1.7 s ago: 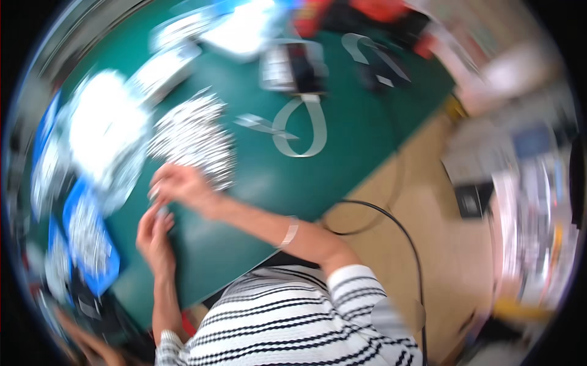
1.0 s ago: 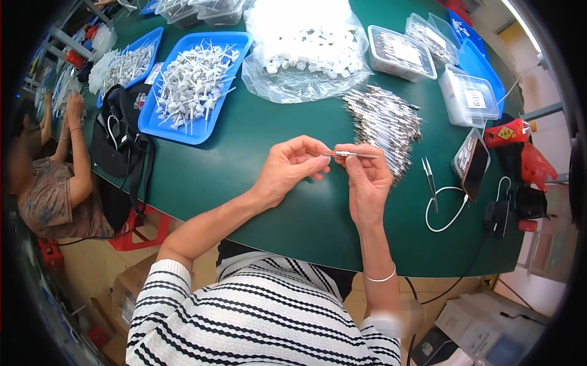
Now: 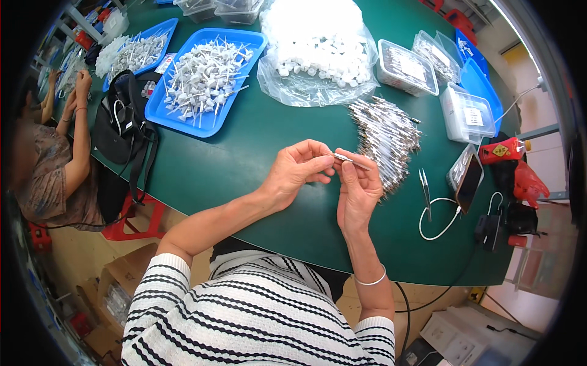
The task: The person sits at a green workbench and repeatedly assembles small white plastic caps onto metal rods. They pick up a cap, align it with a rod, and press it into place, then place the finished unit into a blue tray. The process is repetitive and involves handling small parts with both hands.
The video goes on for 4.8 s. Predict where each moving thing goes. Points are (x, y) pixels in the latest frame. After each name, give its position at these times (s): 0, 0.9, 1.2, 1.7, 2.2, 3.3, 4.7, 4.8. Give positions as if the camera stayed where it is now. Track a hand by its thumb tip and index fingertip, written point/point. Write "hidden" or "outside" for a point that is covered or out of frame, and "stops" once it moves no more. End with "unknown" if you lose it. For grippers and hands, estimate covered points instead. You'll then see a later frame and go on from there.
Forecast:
left hand: (329, 158)/(328, 156) (318, 152)/(328, 145) (321, 152)/(329, 148) (324, 156)/(330, 151) (320, 152)/(328, 148) stops

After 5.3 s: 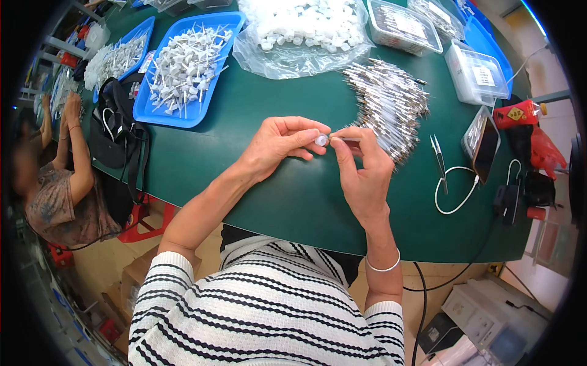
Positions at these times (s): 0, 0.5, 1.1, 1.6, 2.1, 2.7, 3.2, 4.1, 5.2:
small white plastic cap: (321, 140) (321, 140) (319, 142) (319, 141) (322, 139) (325, 132) (325, 137) (333, 145) (334, 141)
thin metal rod: (348, 140) (345, 142) (346, 139) (345, 139) (346, 140) (334, 140) (333, 143) hidden hidden
left hand: (316, 130)/(325, 130) (315, 131)/(324, 131) (314, 131)/(324, 133) (315, 132)/(325, 133) (316, 131)/(325, 131) (318, 139)/(325, 121) (318, 141)/(325, 129) (324, 153)/(327, 140) (319, 149)/(317, 134)
right hand: (336, 140)/(343, 137) (335, 141)/(341, 138) (333, 140)/(341, 138) (332, 138)/(341, 137) (332, 140)/(335, 137) (334, 144)/(336, 144) (332, 146)/(336, 146) (337, 151)/(333, 148) (335, 149)/(342, 142)

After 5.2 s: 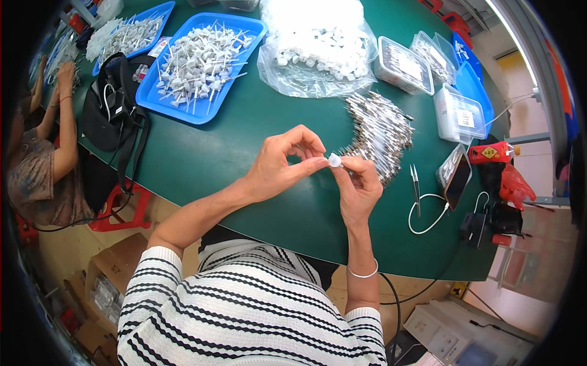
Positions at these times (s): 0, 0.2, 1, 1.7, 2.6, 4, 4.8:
small white plastic cap: (335, 160) (333, 161) (328, 164) (323, 162) hidden hidden hidden
left hand: (322, 165)/(322, 152) (321, 162)/(322, 153) (320, 158)/(318, 154) (321, 149)/(315, 160) (265, 68)/(265, 62) (332, 158)/(333, 151) (333, 148)/(332, 148)
right hand: (333, 167)/(341, 162) (333, 167)/(338, 163) (328, 168)/(334, 164) (320, 170)/(328, 163) (363, 160)/(367, 160) (364, 157)/(362, 148) (347, 159)/(352, 147)

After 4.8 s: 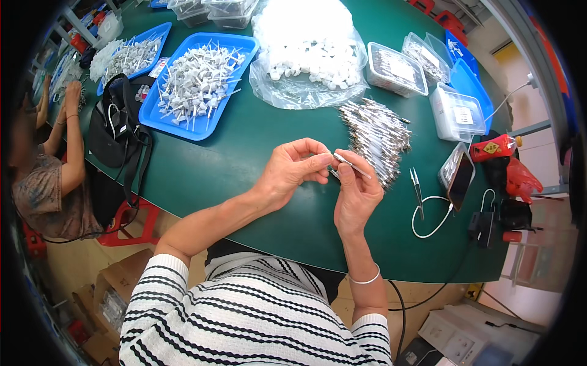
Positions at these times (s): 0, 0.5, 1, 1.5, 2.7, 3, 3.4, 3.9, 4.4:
thin metal rod: (351, 165) (367, 164) (354, 165) (353, 166) (350, 168) stops
left hand: (327, 156)/(327, 156) (317, 149)/(328, 144) (315, 151)/(326, 145) (317, 153)/(327, 148) (317, 154)/(327, 151) stops
right hand: (342, 166)/(346, 154) (358, 163)/(359, 155) (344, 164)/(347, 159) (342, 163)/(344, 161) stops

